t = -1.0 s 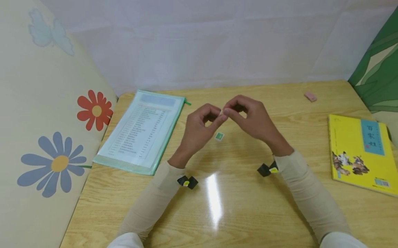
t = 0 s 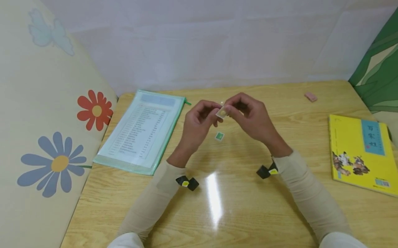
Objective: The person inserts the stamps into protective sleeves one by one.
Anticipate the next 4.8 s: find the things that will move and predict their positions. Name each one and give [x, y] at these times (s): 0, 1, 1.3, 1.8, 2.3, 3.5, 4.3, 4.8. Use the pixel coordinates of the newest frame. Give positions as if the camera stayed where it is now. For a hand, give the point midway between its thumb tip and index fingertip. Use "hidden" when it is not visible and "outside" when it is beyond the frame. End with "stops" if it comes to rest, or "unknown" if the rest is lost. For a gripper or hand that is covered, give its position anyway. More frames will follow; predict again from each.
yellow stamp with clear protective sleeve: [222, 112] [234, 105] [232, 107] [231, 106] [230, 107] [229, 110] stops
left hand: [206, 109] [207, 114] [207, 114] [208, 115] [211, 117] stops
right hand: [213, 109] [223, 98] [220, 100] [219, 99] [216, 102] [216, 103] [213, 106] [216, 104]

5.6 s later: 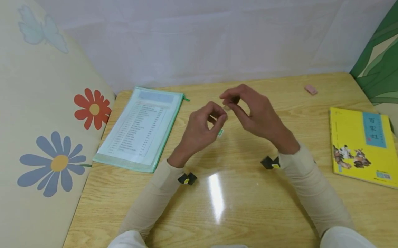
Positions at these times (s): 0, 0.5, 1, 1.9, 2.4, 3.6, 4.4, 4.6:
yellow stamp with clear protective sleeve: [226, 107] [227, 106] [229, 104] [228, 105] [233, 100] [228, 106] stops
left hand: [212, 116] [212, 115] [208, 111] [206, 108] [206, 109] [210, 111] stops

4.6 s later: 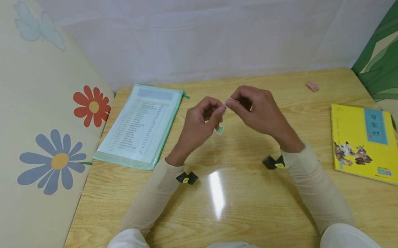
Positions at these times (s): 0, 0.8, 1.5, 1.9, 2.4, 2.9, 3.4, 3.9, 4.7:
right hand: [215, 107] [215, 104] [213, 101] [213, 98] [212, 100] [213, 98] [215, 102] stops

